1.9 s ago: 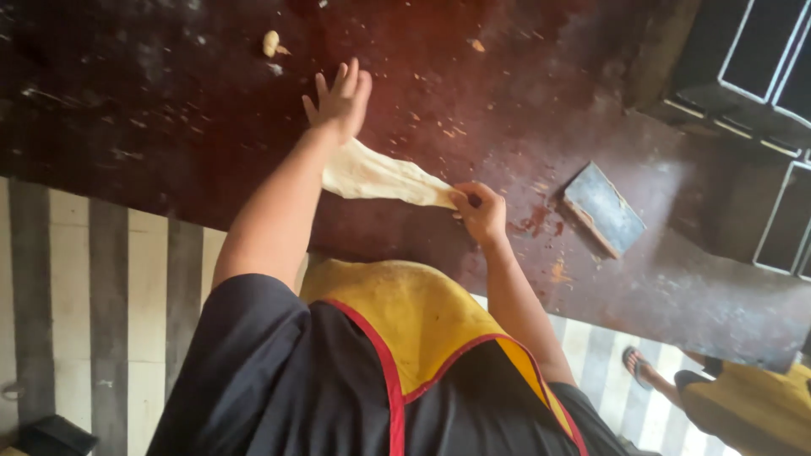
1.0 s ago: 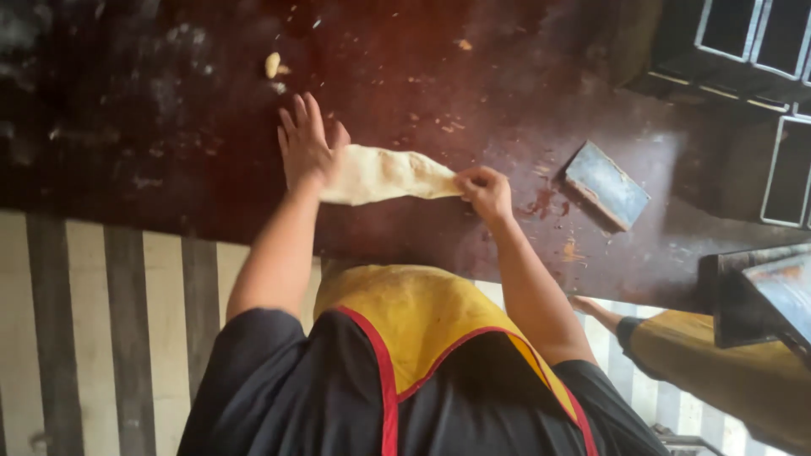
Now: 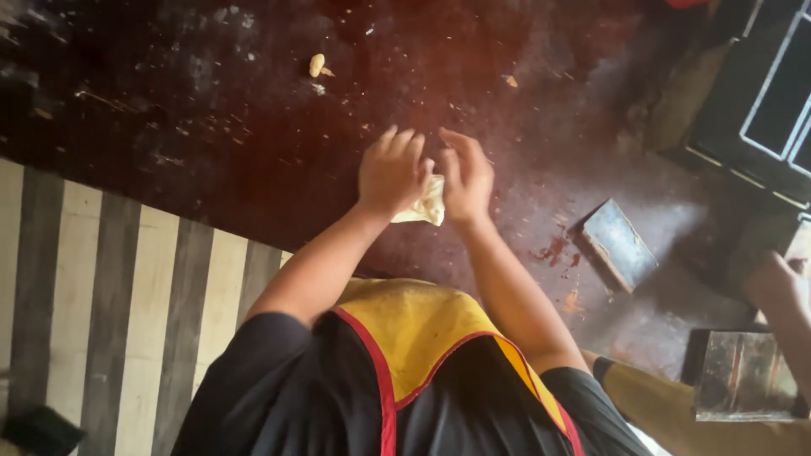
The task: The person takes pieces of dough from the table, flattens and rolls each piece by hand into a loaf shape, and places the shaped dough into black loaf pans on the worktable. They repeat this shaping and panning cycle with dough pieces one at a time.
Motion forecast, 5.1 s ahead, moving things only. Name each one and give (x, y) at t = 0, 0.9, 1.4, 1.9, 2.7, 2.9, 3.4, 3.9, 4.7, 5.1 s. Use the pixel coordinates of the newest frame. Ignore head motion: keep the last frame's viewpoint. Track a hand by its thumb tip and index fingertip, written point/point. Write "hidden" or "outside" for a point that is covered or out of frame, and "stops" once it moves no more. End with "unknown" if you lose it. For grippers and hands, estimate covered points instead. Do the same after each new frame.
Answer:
pale dough piece: (421, 201) (404, 205) (412, 201) (417, 215) (416, 220) (415, 218) (424, 220) (417, 228) (405, 206) (423, 215)
left hand: (428, 162)/(419, 134) (393, 153)/(368, 104) (418, 260)/(409, 202) (423, 240)/(418, 206) (420, 283)/(411, 225) (420, 283)/(410, 221) (421, 237)/(402, 178) (421, 289)/(411, 234) (419, 178)/(396, 144) (433, 221)/(422, 184)
right hand: (447, 150)/(447, 134) (422, 156)/(437, 124) (417, 248)/(418, 203) (445, 229)/(422, 186) (420, 267)/(423, 221) (418, 268)/(422, 216) (433, 215)/(441, 177) (424, 277)/(426, 233) (401, 192)/(425, 150) (423, 222)/(438, 180)

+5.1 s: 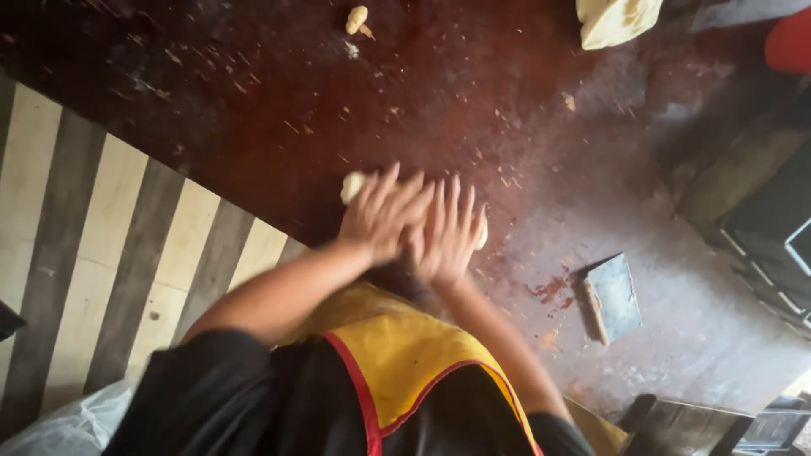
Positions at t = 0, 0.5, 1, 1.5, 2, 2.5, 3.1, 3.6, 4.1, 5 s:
pale dough piece: (414, 210) (430, 177) (421, 156) (412, 223) (409, 243) (582, 307) outside (701, 318) stops
pale dough piece: (617, 18) (617, 18) (617, 18) (617, 18) (617, 18) (617, 18) (617, 18) (617, 18) (617, 18) outside
left hand: (422, 220)/(425, 177) (457, 177)/(468, 115) (452, 98)/(442, 42) (376, 256)/(388, 229) (387, 247)/(409, 220) (622, 315)/(656, 303) outside (482, 201)/(467, 170) (498, 121)/(482, 74) (521, 99)/(513, 42)
right hand: (413, 219)/(443, 180) (436, 159)/(468, 121) (452, 108)/(500, 82) (437, 282)/(464, 251) (446, 285)/(455, 265) (600, 361)/(613, 339) (795, 278)/(783, 285) (790, 268)/outside (631, 132)/(661, 128) (642, 3)/outside

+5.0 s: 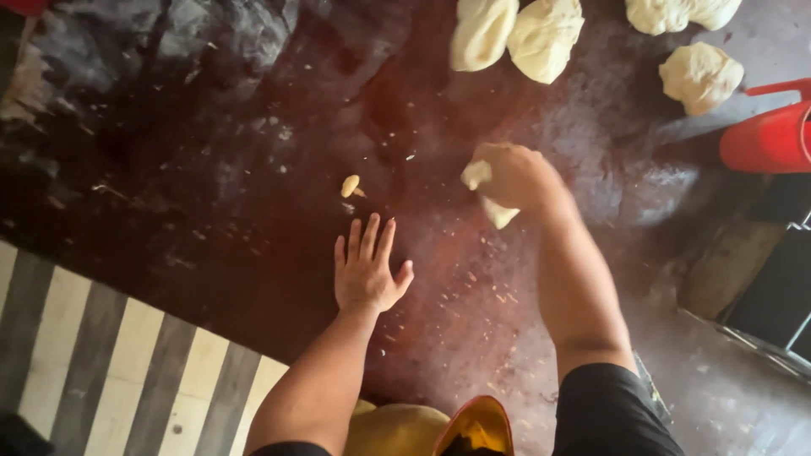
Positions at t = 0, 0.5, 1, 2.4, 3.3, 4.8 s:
pale dough piece: (490, 193) (495, 106) outside (423, 323) (423, 320) (444, 341)
left hand: (408, 262)/(390, 216) (404, 253)/(390, 210) (401, 253)/(390, 212) (391, 322)/(385, 302) (538, 379)/(538, 334) (479, 353)/(488, 317)
right hand: (489, 178)/(482, 159) outside outside (477, 389)/(486, 367) (497, 391)/(506, 392) (462, 349)/(484, 318)

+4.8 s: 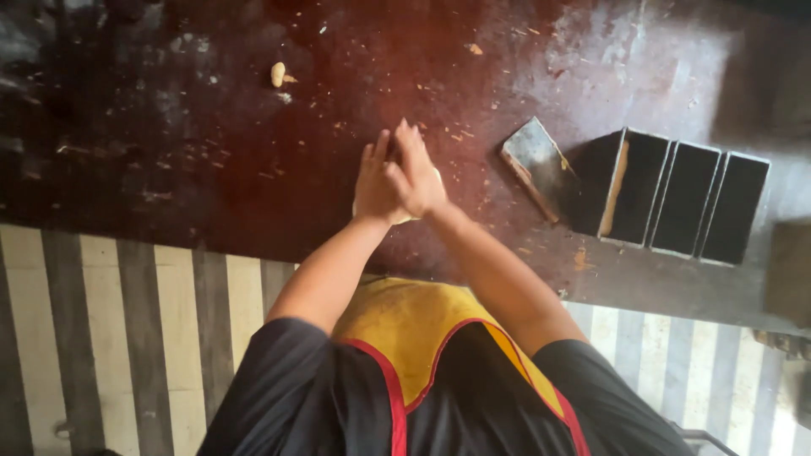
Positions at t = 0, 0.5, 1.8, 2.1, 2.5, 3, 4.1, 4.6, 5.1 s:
pale dough piece: (403, 193) (404, 182) (404, 233) (413, 215) (417, 234) (398, 211) (395, 216) (378, 204) (364, 182)
left hand: (418, 172)/(410, 132) (420, 147)/(404, 108) (408, 258)/(397, 200) (415, 279)/(403, 224) (412, 204)/(404, 187) (405, 195)/(386, 159) (402, 230)/(402, 196) (389, 211)/(382, 172) (337, 129)/(308, 83)
right hand: (392, 170)/(402, 131) (425, 126)/(415, 115) (413, 243)/(410, 204) (413, 273)/(414, 228) (456, 189)/(445, 187) (395, 207)/(411, 163) (389, 238)/(406, 194) (379, 216)/(395, 175) (394, 154)/(419, 119)

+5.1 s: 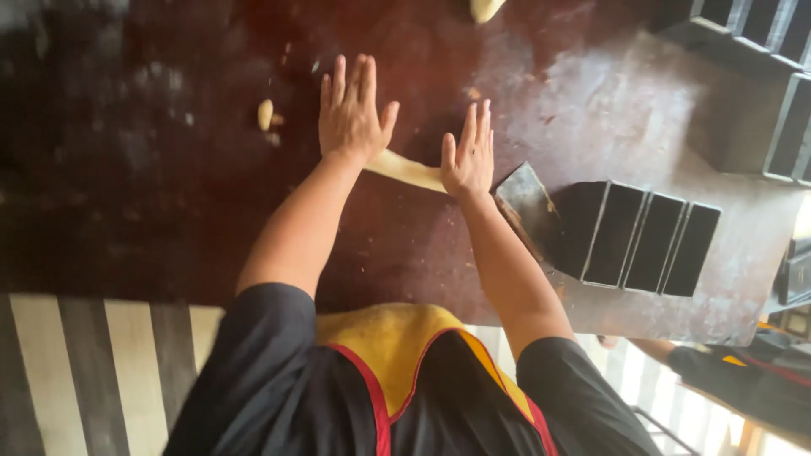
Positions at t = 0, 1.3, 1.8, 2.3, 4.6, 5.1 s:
pale dough piece: (408, 171) (722, 262) (738, 253) stops
pale dough piece: hidden hidden hidden hidden outside (461, 222)
left hand: (394, 114)/(370, 67) (743, 244)/(800, 240) (704, 280)/(703, 265) outside (374, 139)/(321, 112) (381, 144)/(340, 116)
right hand: (444, 144)/(470, 112) (661, 303)/(697, 296) (669, 321)/(672, 324) (636, 263)/(640, 250) outside (480, 211)/(473, 190)

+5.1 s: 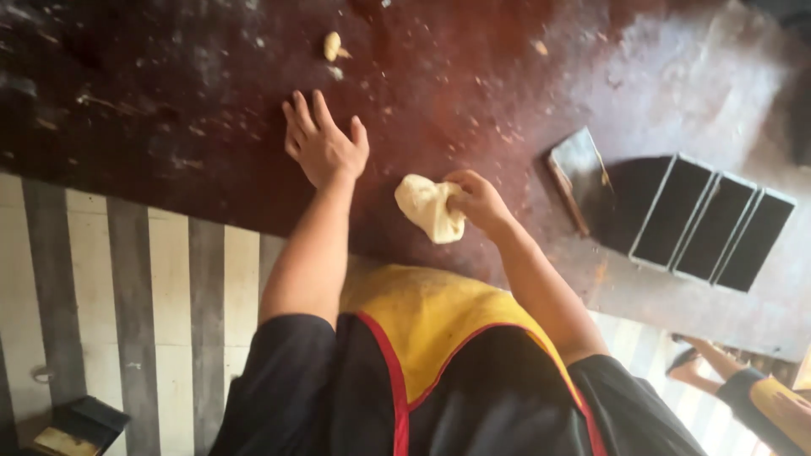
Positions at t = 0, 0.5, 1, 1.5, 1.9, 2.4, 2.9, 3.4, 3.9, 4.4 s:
pale dough piece: (431, 208) (433, 224) (430, 218) (396, 208) (391, 205) (397, 204) (411, 200) (433, 210) (437, 174) (422, 175)
left hand: (354, 126)/(314, 96) (402, 221)/(397, 207) (424, 149)/(406, 116) (444, 174)/(418, 130) (484, 218)/(485, 178) (519, 224)/(532, 178) (384, 177)/(374, 147) (377, 180)/(372, 163) (436, 177)/(427, 173) (477, 191)/(473, 126)
right hand: (448, 199)/(446, 177) (468, 224)/(462, 212) (460, 215)/(459, 206) (476, 225)/(481, 199) (481, 218)/(482, 206) (474, 214)/(477, 196) (448, 205)/(460, 205) (509, 204)/(499, 190) (482, 174)/(479, 148) (427, 141)/(429, 137)

